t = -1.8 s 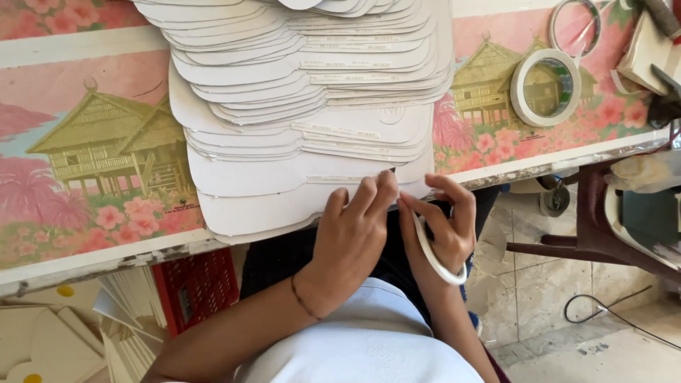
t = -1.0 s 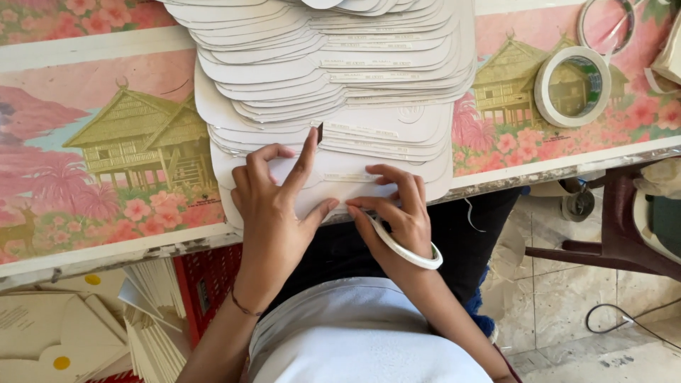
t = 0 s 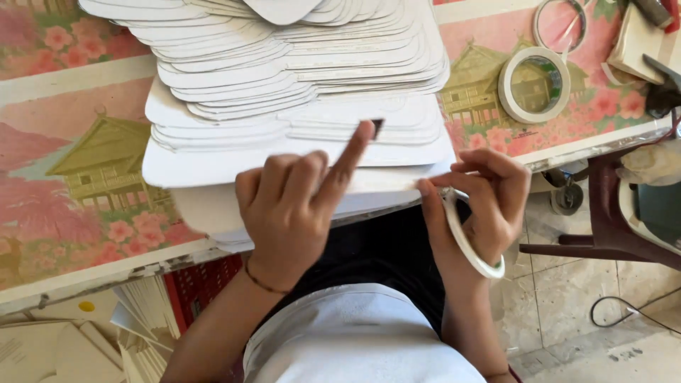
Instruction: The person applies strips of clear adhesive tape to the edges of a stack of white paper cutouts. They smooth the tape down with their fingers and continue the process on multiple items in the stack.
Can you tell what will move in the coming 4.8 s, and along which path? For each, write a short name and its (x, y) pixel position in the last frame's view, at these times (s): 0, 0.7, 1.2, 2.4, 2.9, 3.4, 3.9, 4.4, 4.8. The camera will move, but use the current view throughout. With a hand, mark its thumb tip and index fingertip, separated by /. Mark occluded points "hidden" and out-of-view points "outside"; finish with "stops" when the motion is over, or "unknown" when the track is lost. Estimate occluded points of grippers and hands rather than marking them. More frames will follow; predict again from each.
thin white tape roll: (470, 236) (473, 212) (465, 212) (419, 239) (381, 238) (395, 244) stops
small dark cutter blade: (377, 128) (372, 140) (366, 100) (328, 127) (295, 127) (285, 124) stops
stack of white paper cutouts: (298, 154) (310, 151) (308, 128) (311, 154) stops
left hand: (307, 136)/(353, 120) (355, 192)/(368, 135) (313, 123)/(353, 104) (307, 179)/(326, 130) (305, 188)/(292, 128) (299, 184)/(282, 124) stops
right hand: (422, 174)/(432, 178) (406, 156)/(418, 159) (418, 162)/(421, 158) (365, 198)/(365, 188) (326, 199)/(325, 192) (336, 213)/(338, 193) stops

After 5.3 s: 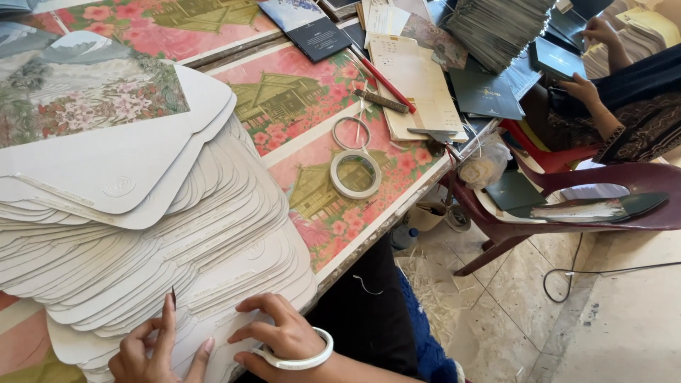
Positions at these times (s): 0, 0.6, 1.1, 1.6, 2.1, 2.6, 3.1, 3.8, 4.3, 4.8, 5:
thin white tape roll: (298, 352) (299, 351) (312, 324) (286, 338) (311, 323) (332, 300) (325, 290) (333, 306) (299, 349) (312, 338) (344, 308)
small dark cutter blade: (173, 297) (227, 315) (167, 315) (159, 305) (170, 298) (197, 276) (221, 263) (278, 285) (189, 305) stops
stack of white paper cutouts: (197, 309) (197, 309) (197, 309) (197, 309) (197, 309) (197, 309) (196, 302) (212, 317) (204, 322) stops
left hand: (212, 340)/(169, 301) (239, 347)/(220, 316) (196, 349)/(152, 323) (205, 342)/(150, 308) (217, 338)/(161, 302) (246, 326)/(190, 280) (190, 298)/(213, 262) (268, 315)/(274, 285) (213, 355)/(184, 306) (225, 356)/(177, 314) (226, 356)/(182, 313)
right hand: (236, 356)/(232, 338) (244, 340)/(237, 338) (258, 307)/(263, 306) (228, 336)/(235, 332) (258, 311)/(262, 300) (284, 294)/(297, 291) (269, 275)/(285, 271) (289, 290)/(294, 289) (245, 347)/(247, 342) (258, 330)/(256, 321) (292, 298)/(301, 295)

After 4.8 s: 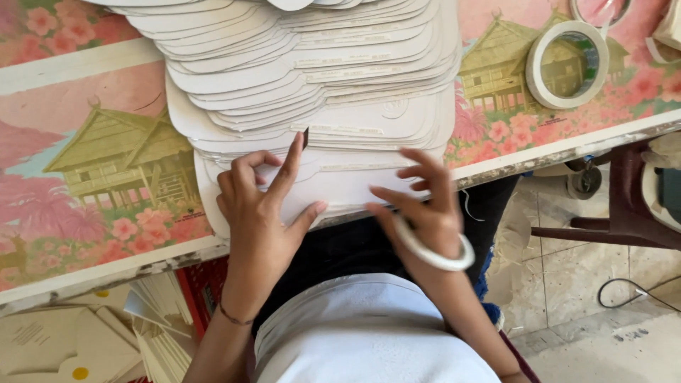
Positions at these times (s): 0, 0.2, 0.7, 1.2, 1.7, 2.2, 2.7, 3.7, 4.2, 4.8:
thin white tape roll: (434, 245) (483, 232) (489, 231) (481, 220) (461, 247) (466, 267) (398, 249) (487, 228) (483, 233) (506, 229)
small dark cutter blade: (305, 137) (309, 141) (414, 161) (388, 159) (406, 169) (411, 176) (307, 146) (339, 144) (424, 147) (408, 148)
left hand: (325, 206)/(300, 140) (326, 206)/(305, 143) (366, 197)/(402, 152) (356, 172)/(385, 149) (377, 195)/(399, 170) (381, 195)/(405, 174) (320, 206)/(302, 148) (345, 205)/(336, 144) (413, 213)/(418, 146) (395, 202)/(403, 141)
right hand: (374, 202)/(378, 192) (423, 187)/(435, 190) (418, 190)/(445, 192) (424, 171)/(435, 171) (420, 194)/(425, 194) (422, 209)/(429, 204) (339, 213)/(341, 210) (425, 190)/(433, 191) (428, 189)/(439, 190) (440, 174)/(450, 178)

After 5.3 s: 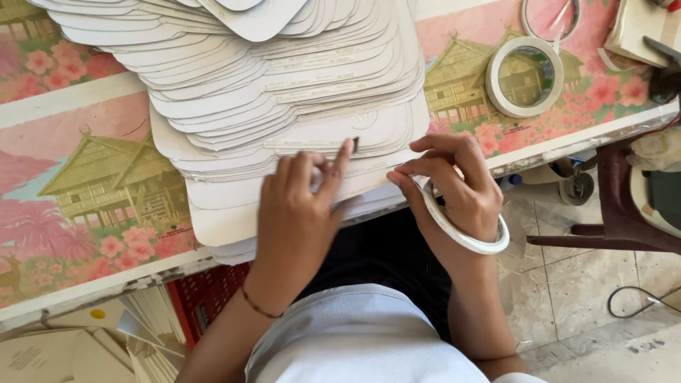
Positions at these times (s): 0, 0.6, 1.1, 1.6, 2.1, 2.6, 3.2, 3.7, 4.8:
thin white tape roll: (465, 219) (447, 210) (432, 238) (373, 237) (432, 225) (432, 217) (444, 215) (433, 226) (449, 227)
small dark cutter blade: (355, 145) (356, 163) (382, 161) (279, 145) (270, 136) (338, 135) (348, 136) (382, 170) (290, 158)
stack of white paper cutouts: (304, 168) (301, 170) (299, 172) (298, 173) (298, 173) (298, 173) (299, 159) (299, 175) (296, 180)
left hand: (322, 188)/(346, 140) (336, 187)/(356, 164) (359, 189)/(384, 164) (292, 206)/(274, 143) (307, 206)/(265, 138) (362, 201)/(336, 140) (307, 166)/(339, 135) (360, 197)/(381, 170) (308, 214)/(285, 159)
right hand: (393, 165)/(404, 171) (399, 164)/(401, 154) (388, 194)/(391, 195) (319, 208)/(321, 208) (369, 196)/(378, 192) (388, 186)/(395, 190) (398, 176)/(397, 170) (390, 186)/(392, 187) (387, 198)/(396, 196)

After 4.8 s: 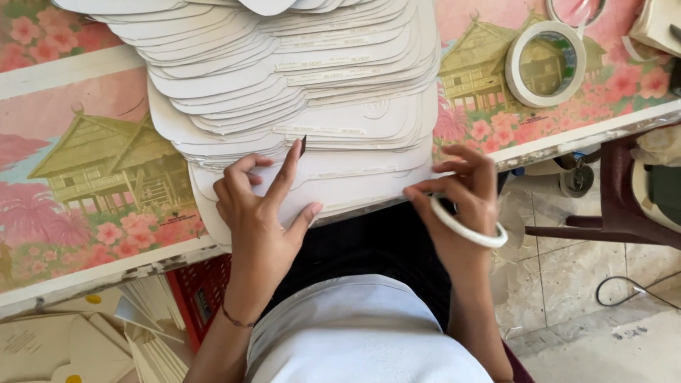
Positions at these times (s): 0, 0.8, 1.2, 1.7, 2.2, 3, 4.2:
thin white tape roll: (468, 221) (494, 231) (461, 216) (445, 251) (390, 242) (466, 222) (448, 239)
small dark cutter blade: (303, 145) (367, 119) (378, 169) (383, 168) (303, 147) (396, 144) (394, 167)
stack of white paper cutouts: (309, 168) (311, 152) (312, 163) stops
left hand: (320, 204)/(298, 146) (310, 137)/(350, 115) (351, 195)/(376, 168) (343, 195)/(373, 164) (315, 210)/(299, 144) (394, 211)/(389, 144) (370, 193)/(387, 173)
right hand: (403, 189)/(414, 188) (428, 169)/(453, 178) (412, 174)/(418, 175) (396, 206)/(402, 200) (329, 209)/(333, 206) (406, 187)/(425, 191) (409, 185)/(413, 186)

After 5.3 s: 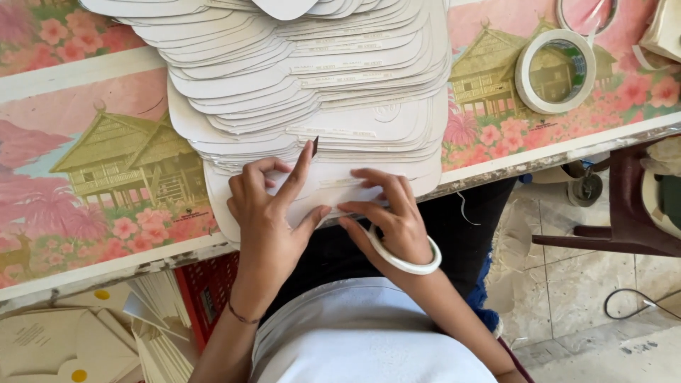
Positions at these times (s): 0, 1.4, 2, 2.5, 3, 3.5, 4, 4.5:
thin white tape roll: (404, 250) (466, 218) (450, 231) (444, 243) (396, 245) (466, 224) (494, 225) (477, 222)
small dark cutter blade: (315, 147) (382, 167) (399, 174) (340, 139) (310, 138) (313, 140) (371, 129) (394, 173)
left hand: (326, 211)/(309, 144) (362, 194)/(382, 172) (388, 195)/(396, 176) (321, 194)/(337, 142) (326, 202)/(305, 139) (337, 205)/(311, 140) (317, 152)/(366, 124) (374, 197)/(397, 172)
right hand: (342, 212)/(342, 204) (414, 177)/(421, 176) (412, 179)/(419, 180) (389, 201)/(394, 196) (338, 212)/(337, 203) (409, 188)/(420, 191) (434, 169)/(450, 173) (426, 174)/(429, 168)

